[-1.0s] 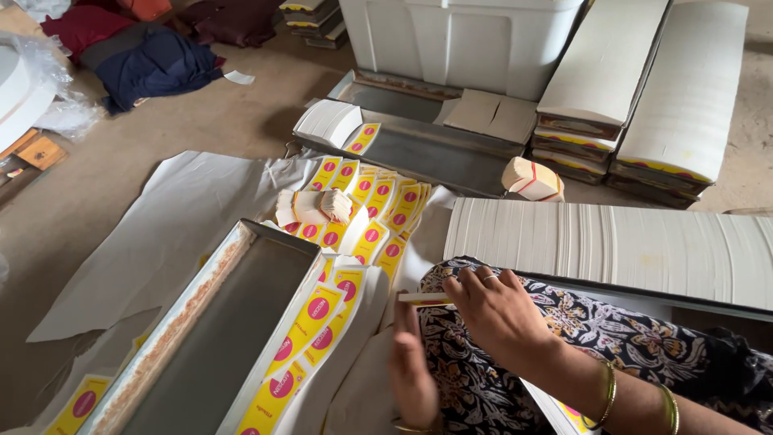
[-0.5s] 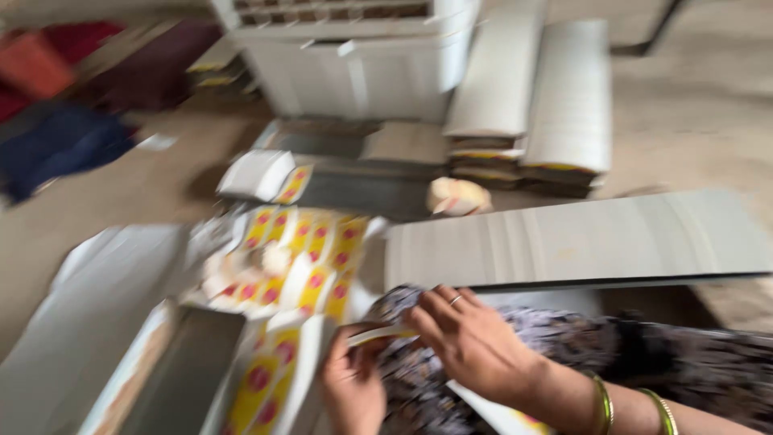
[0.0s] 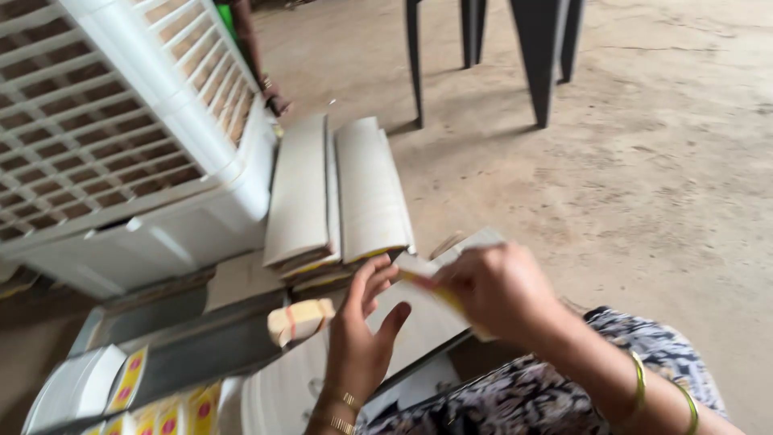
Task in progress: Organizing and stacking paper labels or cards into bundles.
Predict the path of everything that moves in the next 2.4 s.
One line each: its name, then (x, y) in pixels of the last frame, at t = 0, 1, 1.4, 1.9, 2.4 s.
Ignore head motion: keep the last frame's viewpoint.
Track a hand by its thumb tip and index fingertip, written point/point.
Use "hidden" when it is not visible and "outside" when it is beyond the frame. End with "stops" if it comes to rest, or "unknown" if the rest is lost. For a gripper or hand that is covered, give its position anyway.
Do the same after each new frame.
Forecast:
small stack of yellow and pink labels: (440, 291) (520, 236) (517, 243) stops
left hand: (406, 303)/(388, 268) (508, 228)/(453, 196) (503, 231)/(449, 198) (498, 231)/(445, 202) (504, 227)/(443, 205)
right hand: (442, 282)/(436, 278) (521, 223)/(518, 227) (506, 228)/(512, 230) (518, 255)/(526, 251) (500, 219)/(502, 221)

